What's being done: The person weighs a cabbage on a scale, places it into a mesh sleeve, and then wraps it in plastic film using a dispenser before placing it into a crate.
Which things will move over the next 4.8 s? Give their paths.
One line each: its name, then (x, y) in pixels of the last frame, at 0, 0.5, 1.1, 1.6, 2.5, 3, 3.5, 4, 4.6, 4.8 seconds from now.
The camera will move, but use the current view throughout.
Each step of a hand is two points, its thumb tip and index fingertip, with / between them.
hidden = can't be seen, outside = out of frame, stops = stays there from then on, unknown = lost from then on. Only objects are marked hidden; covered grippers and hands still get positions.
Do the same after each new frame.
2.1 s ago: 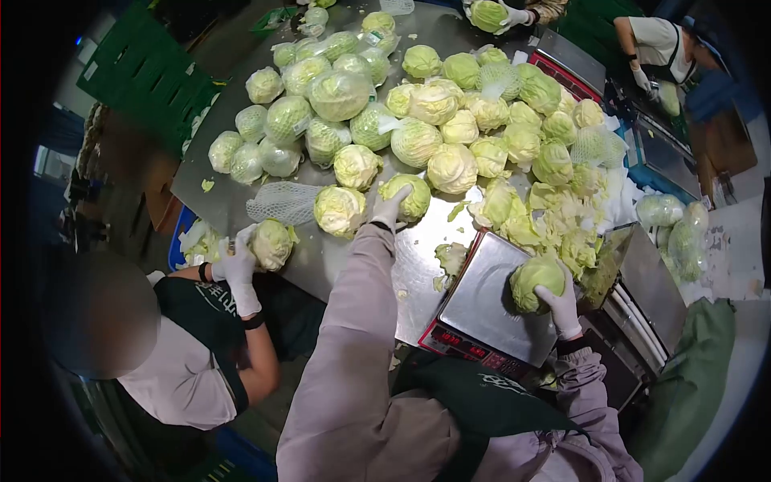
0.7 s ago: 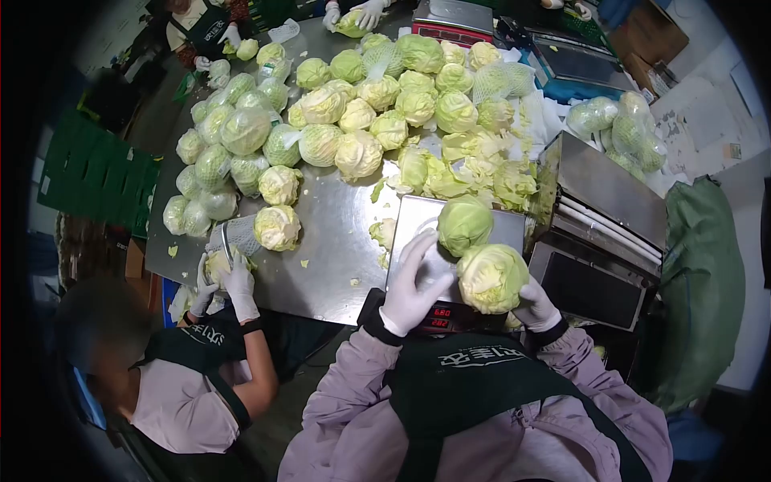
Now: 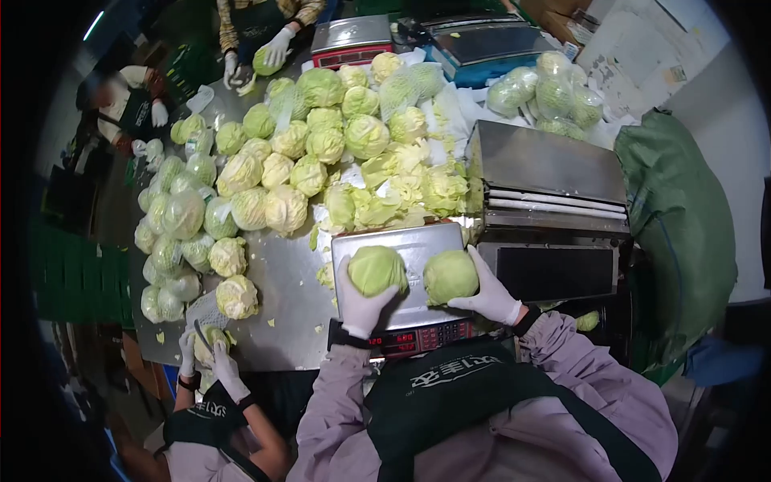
green cabbage: (377, 272) (385, 280) (380, 282) (380, 282) (380, 282) (380, 282) (380, 282) (380, 282) (388, 284) (370, 323)
white foam mesh sleeve: hidden hidden hidden (473, 69) (389, 255) (517, 305) (518, 362) (486, 346) (384, 282) (382, 325)
left hand: (394, 288)/(350, 258) (397, 301)/(344, 276) (403, 348)/(358, 353) (399, 342)/(365, 333) (405, 357)/(387, 337) (471, 353)/(479, 340) (448, 350)/(442, 328) (394, 340)/(408, 336) (361, 296)/(372, 292) (339, 325)/(357, 307)
right hand: (453, 302)/(473, 247) (551, 106)/(544, 97) (491, 118)/(481, 112) (507, 91)/(495, 81) (442, 286)/(439, 272) (525, 251)/(513, 212) (446, 341)/(451, 334) (463, 345)/(443, 355) (374, 273)/(382, 260) (375, 314)/(390, 305)

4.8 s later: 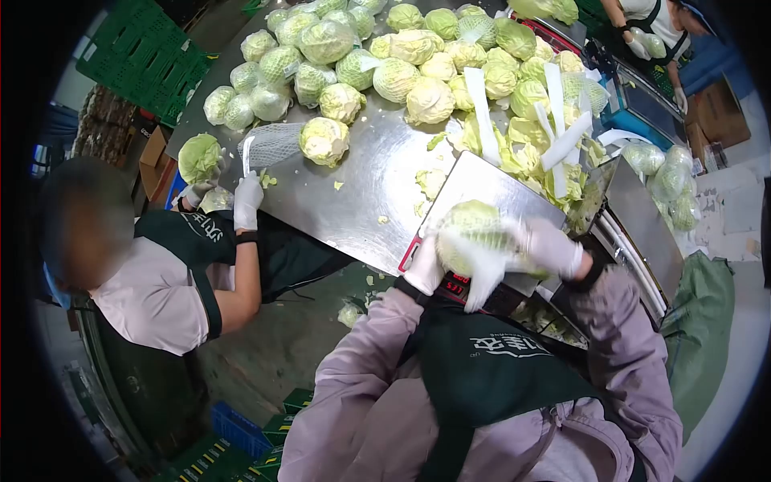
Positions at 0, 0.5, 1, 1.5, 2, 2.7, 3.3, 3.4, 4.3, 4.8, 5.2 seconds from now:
green cabbage: (471, 237) (475, 280) (513, 221) (481, 222) (483, 218) (483, 218) (483, 218) (483, 218) (483, 218) (483, 218) (490, 214)
pale green cabbage: (542, 253) (542, 253) (542, 253) (542, 253) (542, 253) (542, 253) (542, 253) (542, 253) (550, 306) (569, 311) (585, 294)
white foam mesh sleeve: (479, 247) (475, 280) (511, 221) (482, 219) (484, 214) (484, 214) (484, 214) (484, 214) (484, 214) (484, 214) (492, 211)
white foam mesh sleeve: (566, 141) (566, 141) (566, 141) (566, 141) (585, 139) (620, 340) (600, 337) (574, 285) (550, 302) (572, 308) (585, 294)
left hand: (435, 222)/(457, 219) (442, 234)/(474, 230) (461, 224)/(470, 209) (448, 245)/(446, 239) (424, 263)/(422, 254) (568, 303)/(573, 275) (563, 276)/(568, 287) (566, 297)/(568, 300) (522, 250)/(546, 255) (590, 277)/(596, 279) (510, 239)/(491, 182)
right hand: (503, 227)/(509, 232) (520, 254)/(506, 253) (546, 208)/(528, 193) (515, 206)/(518, 189) (557, 156)/(556, 154) (575, 292)/(579, 289) (598, 305)/(577, 303) (611, 291)/(595, 283) (607, 271)/(594, 276) (600, 276)/(561, 265) (613, 284)/(585, 263)

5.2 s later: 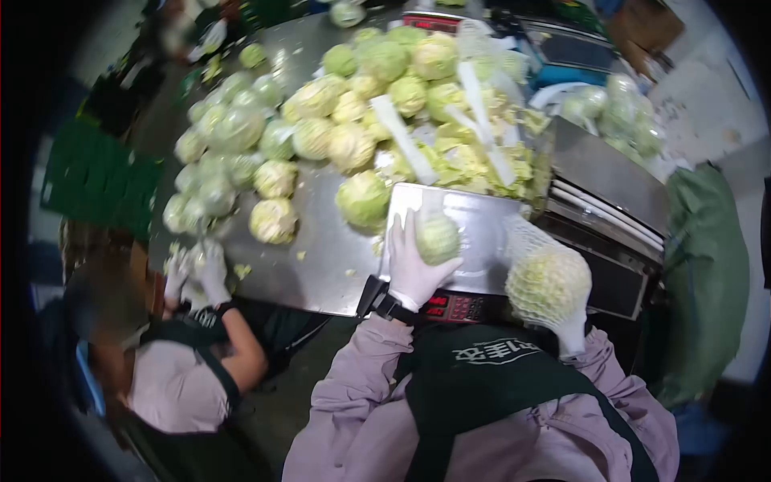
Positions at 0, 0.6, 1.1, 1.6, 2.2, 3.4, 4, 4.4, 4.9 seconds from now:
green cabbage: (434, 237) (451, 201) (617, 127) (630, 140) (632, 161) (647, 157) (647, 157) (647, 157) (635, 161)
pale green cabbage: (547, 284) (621, 243) (641, 187) (643, 197) stops
white foam mesh sleeve: (434, 234) (451, 198) (618, 127) (630, 140) (633, 161) (648, 159) stops
white foam mesh sleeve: (547, 284) (622, 245) (639, 185) (644, 194) stops
clear plastic film: hidden hidden hidden hidden hidden hidden (639, 227) (718, 162) (630, 180)
left hand: (453, 260)/(413, 215) (436, 188)/(459, 177) (627, 109)/(625, 110) (642, 124)/(627, 118) (641, 144)/(621, 145) (631, 147)/(617, 131) (601, 210)/(604, 210) (685, 112)/(686, 104) (615, 200)/(623, 162)
right hand: (574, 264)/(538, 253) (646, 236)/(625, 219) (650, 175)/(635, 181) (651, 142)/(647, 136) (654, 157)/(636, 174) (671, 172)/(662, 171) (664, 245)/(661, 243) (736, 188)/(732, 177) (641, 190)/(643, 166)

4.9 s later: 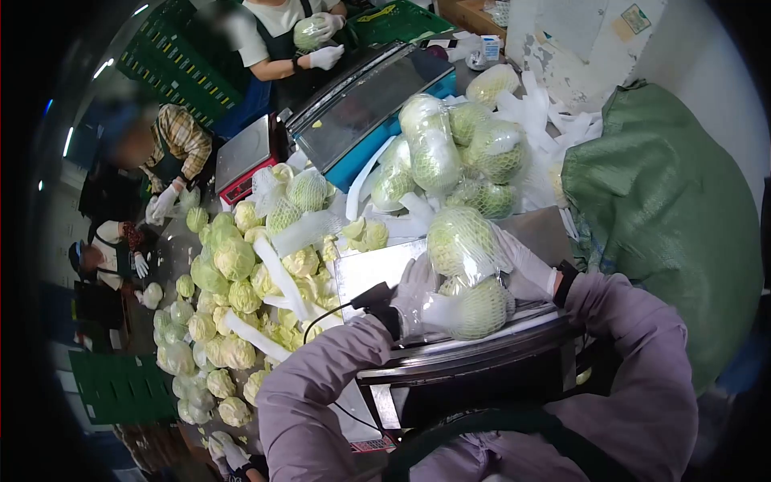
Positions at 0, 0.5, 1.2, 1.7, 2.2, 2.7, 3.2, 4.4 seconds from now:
green cabbage: (461, 241) (463, 265) (450, 231) (465, 418) (416, 445) (451, 452) (462, 465) (455, 468)
pale green cabbage: (473, 306) (464, 329) (458, 294) (453, 394) (442, 478) (435, 418) (454, 426) outside
white foam mesh sleeve: (461, 241) (459, 267) (448, 231) (463, 427) (412, 458) (447, 457) (457, 470) (451, 479)
white foam mesh sleeve: (469, 307) (462, 330) (458, 294) (452, 397) (441, 481) (434, 421) (452, 429) outside
clear plastic film: (464, 275) (464, 285) (455, 264) (465, 424) (434, 461) (443, 435) (465, 442) (477, 471)
left hand: (448, 316)/(441, 257) (437, 267)/(456, 264) (446, 285)/(426, 232) (451, 457)/(461, 432) (382, 477)/(402, 471) (367, 450)/(368, 458) (441, 443)/(458, 440) (398, 479)/(428, 460)
right hand: (491, 272)/(480, 236) (484, 295)/(464, 270) (487, 274)/(477, 226) (509, 437)/(495, 414) (517, 455)/(506, 453) (544, 404)/(539, 413) (558, 424)/(548, 431) (490, 455)/(474, 445)

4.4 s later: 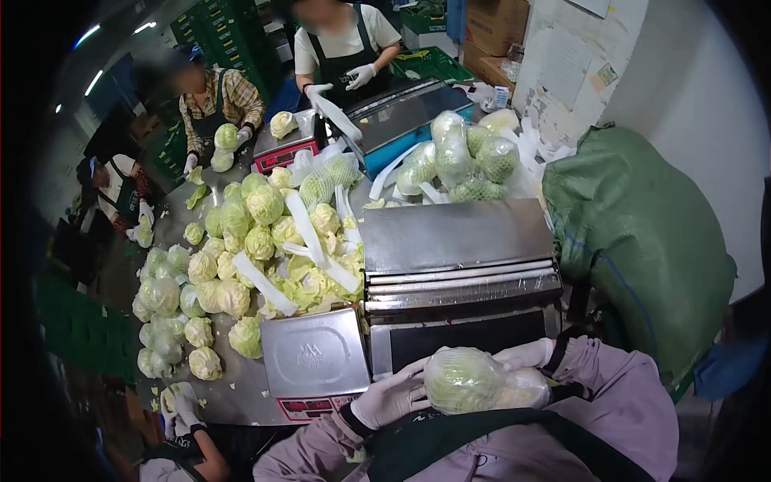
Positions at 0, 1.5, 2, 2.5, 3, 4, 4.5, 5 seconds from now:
large leafy green cabbage: (247, 336) (248, 336) (213, 365) (234, 375) (260, 386) (248, 405) (235, 397) (241, 415)
cabbage leaf: hidden hidden hidden hidden hidden (241, 399) (252, 375) hidden
left hand: (412, 372)/(438, 365) (237, 329)/(230, 343) (197, 374)/(209, 356) (205, 404)/(224, 371) (227, 392)/(252, 369) (226, 403)/(246, 381) (211, 405)/(227, 384) (209, 412)/(236, 388)
right hand: (495, 365)/(474, 373) (421, 278)/(420, 262) (295, 357)/(292, 348) (231, 360)/(235, 348) (265, 358)/(278, 363) (248, 407)/(235, 395) (251, 378)/(248, 367) (243, 407)/(229, 392)

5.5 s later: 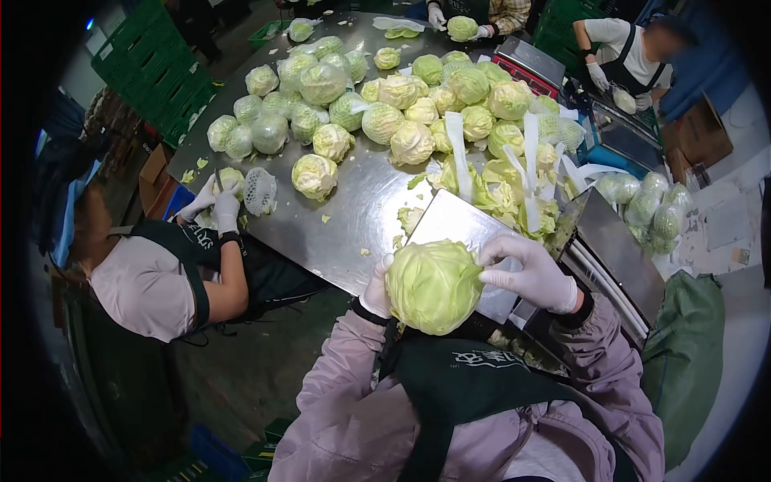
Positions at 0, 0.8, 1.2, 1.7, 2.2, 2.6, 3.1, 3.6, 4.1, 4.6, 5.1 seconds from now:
large leafy green cabbage: (434, 286) (418, 244) (390, 235) (395, 238) (407, 248) (416, 257) (440, 280) (432, 256) (444, 241) (437, 235) (413, 214)
cabbage leaf: (467, 275) (460, 301) (567, 164) hidden hidden hidden hidden hidden hidden hidden hidden
cabbage leaf: hidden hidden hidden hidden hidden hidden hidden hidden (467, 269) (440, 302) hidden
left hand: (389, 253)/(441, 250) (385, 243)/(416, 219) (430, 257)/(416, 218) (428, 257)/(414, 223) unknown
right hand: (483, 282)/(482, 269) (476, 335)/(464, 319) (583, 180)/(587, 161) (690, 404)/(655, 397) (686, 458)/(638, 424) (507, 223)/(484, 207) (490, 264)/(483, 248) (545, 206)/(546, 186) (476, 285)/(479, 261) (464, 315)/(450, 300) (515, 250)/(533, 205)

